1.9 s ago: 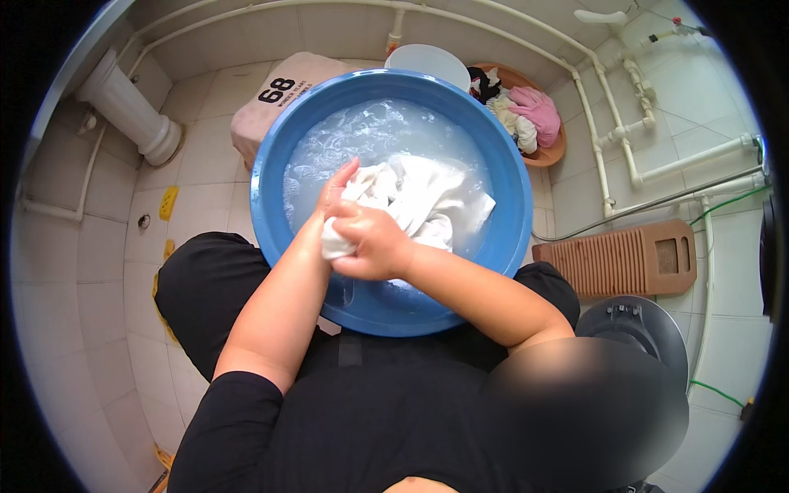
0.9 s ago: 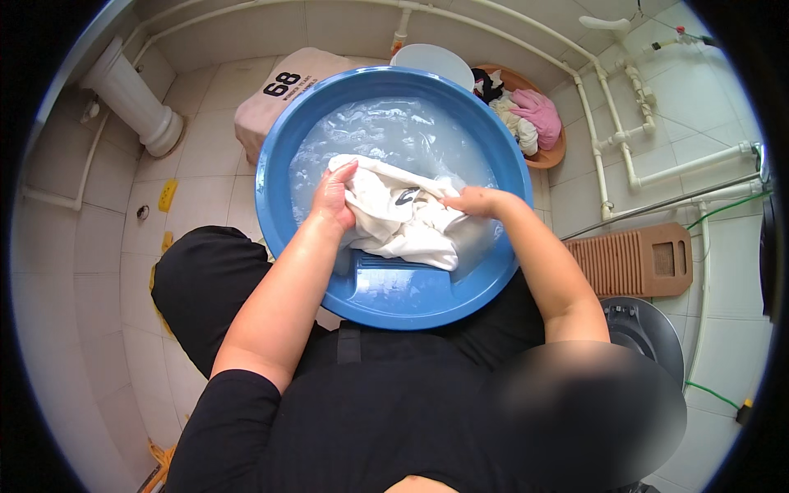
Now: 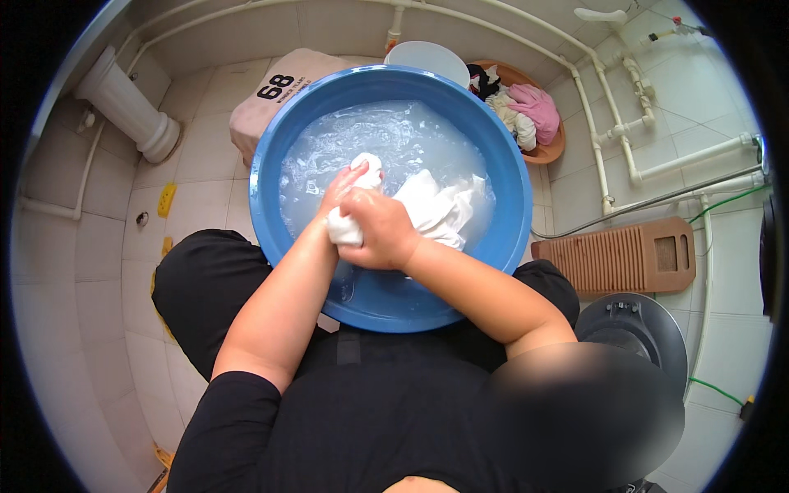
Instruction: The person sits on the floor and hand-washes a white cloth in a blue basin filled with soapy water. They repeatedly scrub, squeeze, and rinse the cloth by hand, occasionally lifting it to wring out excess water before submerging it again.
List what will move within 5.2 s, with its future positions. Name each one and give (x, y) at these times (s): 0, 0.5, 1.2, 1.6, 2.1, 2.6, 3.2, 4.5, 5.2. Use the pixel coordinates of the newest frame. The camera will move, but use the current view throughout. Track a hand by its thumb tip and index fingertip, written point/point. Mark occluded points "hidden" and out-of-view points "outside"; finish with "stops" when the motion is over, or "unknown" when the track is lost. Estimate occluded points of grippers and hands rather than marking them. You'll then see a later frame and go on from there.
white garment with dark logo: (413, 210) (404, 217) (407, 208) (408, 217) (418, 207) (429, 213) (394, 209) (398, 211) (419, 210)
left hand: (359, 161)/(374, 166) (362, 162)/(379, 168) (368, 203)/(344, 186) (395, 204)/(380, 201) (351, 155)/(373, 163) (350, 166)/(373, 168) (333, 157)/(361, 157) (331, 158)/(355, 160) (352, 169)/(370, 178)
right hand: (348, 235)/(348, 203) (373, 186)/(389, 166) (434, 187)/(436, 173) (427, 181)/(433, 160) (351, 213)/(365, 205) (341, 199)/(356, 205) (395, 172)/(404, 164) (393, 172)/(406, 157) (342, 196)/(351, 202)

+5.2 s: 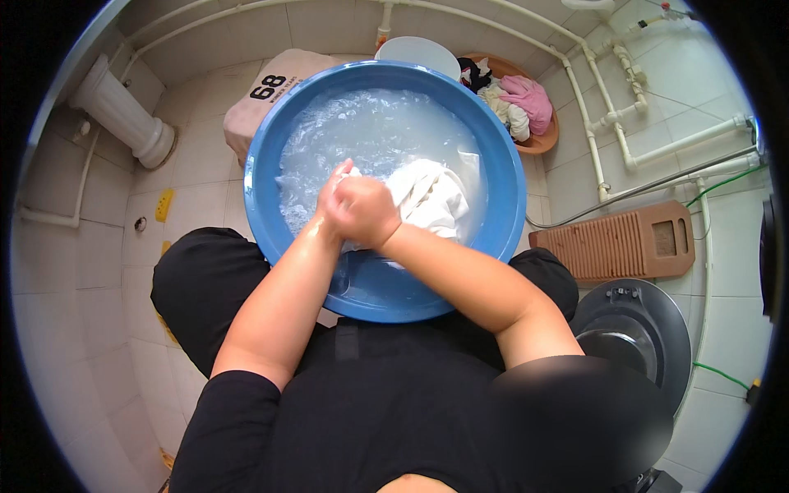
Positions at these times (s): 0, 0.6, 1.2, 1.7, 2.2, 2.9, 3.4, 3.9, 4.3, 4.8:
white garment with dark logo: (413, 201) (388, 201) (394, 201) (386, 199) (387, 189) (374, 188) (358, 183) (373, 182) (364, 173) (355, 177)
left hand: (345, 164)/(363, 172) (318, 162)/(339, 162) (352, 159)/(368, 162) (311, 153)/(339, 155) (353, 149)/(383, 156) (320, 163)/(314, 173) (358, 155)/(354, 144) (379, 207)/(374, 198) (369, 158)/(383, 168) (357, 174)/(379, 173)
right hand: (335, 189)/(344, 195) (405, 166)/(421, 151) (357, 169)/(366, 165) (404, 144)/(414, 135) (361, 186)/(372, 177) (422, 169)/(441, 151) (379, 219)/(376, 207) (436, 184)/(445, 168) (400, 173)/(400, 155) (375, 177)/(385, 177)

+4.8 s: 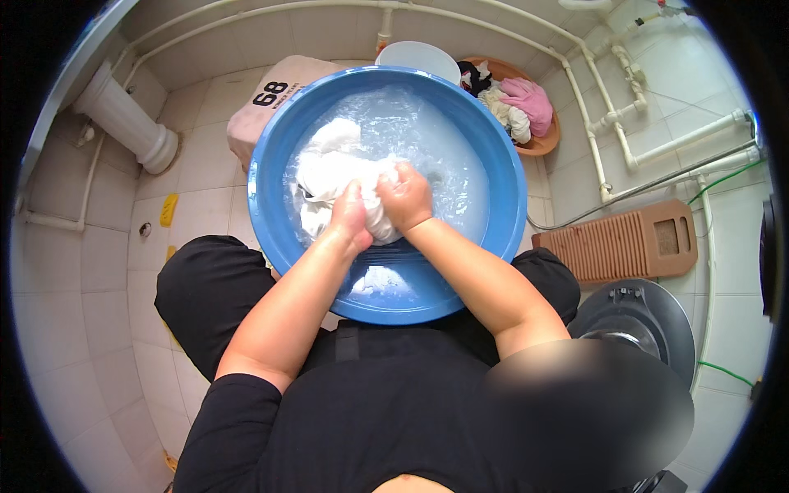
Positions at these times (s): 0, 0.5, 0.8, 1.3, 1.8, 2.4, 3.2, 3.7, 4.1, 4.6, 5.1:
white garment with dark logo: (355, 182) (370, 180) (374, 177) (357, 179) (357, 178) (363, 173) (360, 176) (365, 174) (356, 161) (357, 166) (371, 167)
left hand: (357, 179)/(380, 177) (360, 173)/(368, 170) (363, 171)/(366, 171) (348, 176)/(375, 175) (356, 177)/(379, 172) (357, 166)/(360, 166) (349, 164)/(375, 160) (398, 195)/(407, 212) (356, 162)/(392, 168) (361, 183)/(379, 183) (384, 186)/(388, 188)
right hand: (375, 182)/(385, 182) (427, 161)/(445, 158) (425, 167)/(439, 162) (339, 220)/(350, 204) (385, 168)/(401, 160) (389, 174)/(390, 162) (377, 176)/(388, 171) (434, 178)/(446, 165) (369, 206)/(366, 190) (354, 194)/(363, 200) (438, 163)/(447, 153)

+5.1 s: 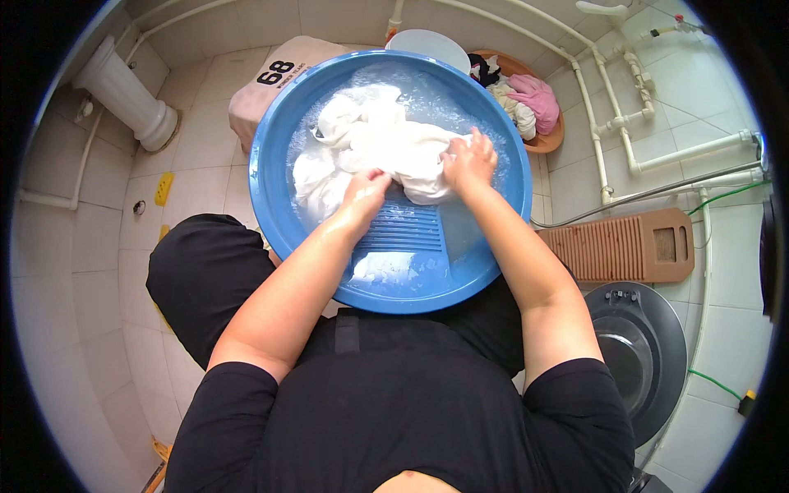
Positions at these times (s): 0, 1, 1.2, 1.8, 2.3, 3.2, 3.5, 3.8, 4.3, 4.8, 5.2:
white garment with dark logo: (376, 152) (378, 141) (383, 157) (380, 154) (386, 167) (394, 181) (392, 173) (392, 178) (385, 190) (390, 189) (383, 193)
left hand: (389, 172)/(392, 174) (360, 150)/(372, 152) (346, 140)/(371, 139) (344, 156)/(367, 155) (393, 196)/(370, 200) (382, 176)/(366, 169) (358, 129)/(382, 134) (369, 158)/(383, 157) (368, 157)/(394, 162) (365, 147)/(375, 146) (362, 162)/(382, 162)
right hand: (444, 152)/(454, 143) (395, 168)/(392, 146) (351, 209)/(342, 184) (368, 166)/(375, 170) (444, 184)/(453, 173) (422, 175)/(430, 156) (404, 157)/(405, 144) (345, 212)/(356, 199) (393, 150)/(403, 157) (413, 162)/(416, 153) (355, 189)/(372, 184)

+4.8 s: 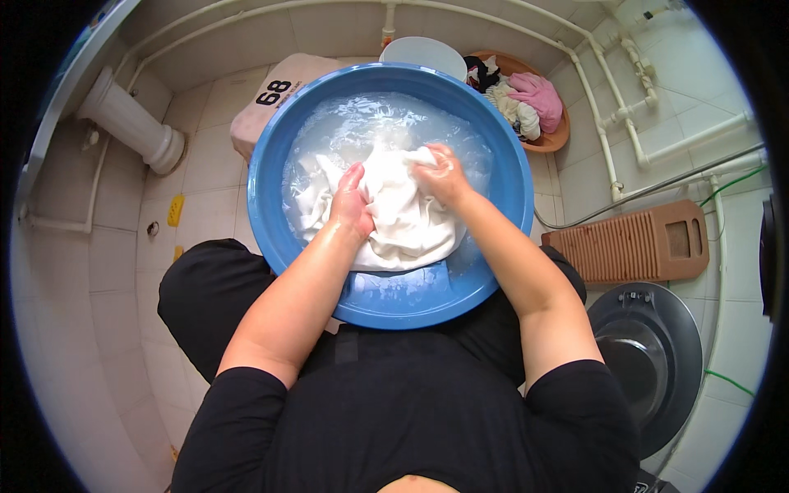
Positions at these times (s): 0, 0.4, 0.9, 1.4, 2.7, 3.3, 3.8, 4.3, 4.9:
left hand: (359, 163)/(371, 161) (357, 179)/(377, 178) (377, 171)/(399, 172) (363, 162)/(383, 164) (364, 171)/(374, 175) (363, 171)/(385, 171) (388, 176)/(402, 180) (356, 199)/(331, 173) (368, 182)/(356, 175)
right hand: (411, 174)/(414, 164) (348, 208)/(365, 201) (407, 151)/(423, 149) (390, 166)/(393, 154) (428, 165)/(436, 159) (359, 194)/(370, 191) (408, 163)/(418, 163) (425, 176)/(425, 167) (387, 169)/(391, 155)

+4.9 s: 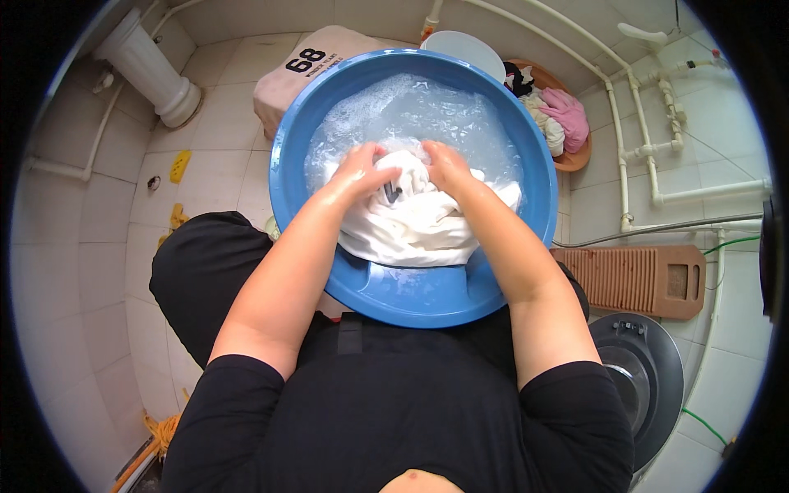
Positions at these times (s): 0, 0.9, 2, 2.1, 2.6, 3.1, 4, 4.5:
white garment with dark logo: (409, 210) (426, 208) (432, 207) (429, 206) (417, 208) (436, 202) (440, 203) (431, 199)
left hand: (401, 170)/(387, 160) (398, 156)/(421, 162) (381, 147)/(402, 153) (388, 155)/(408, 162) (387, 140)/(416, 151) (394, 186)/(372, 167) (393, 147)/(415, 157) (375, 148)/(395, 147)
right hand: (417, 160)/(422, 146) (404, 164)/(411, 169) (368, 204)/(378, 194) (387, 183)/(397, 175) (423, 166)/(430, 158) (472, 161)/(474, 146) (398, 152)/(404, 161) (435, 139)/(437, 148)

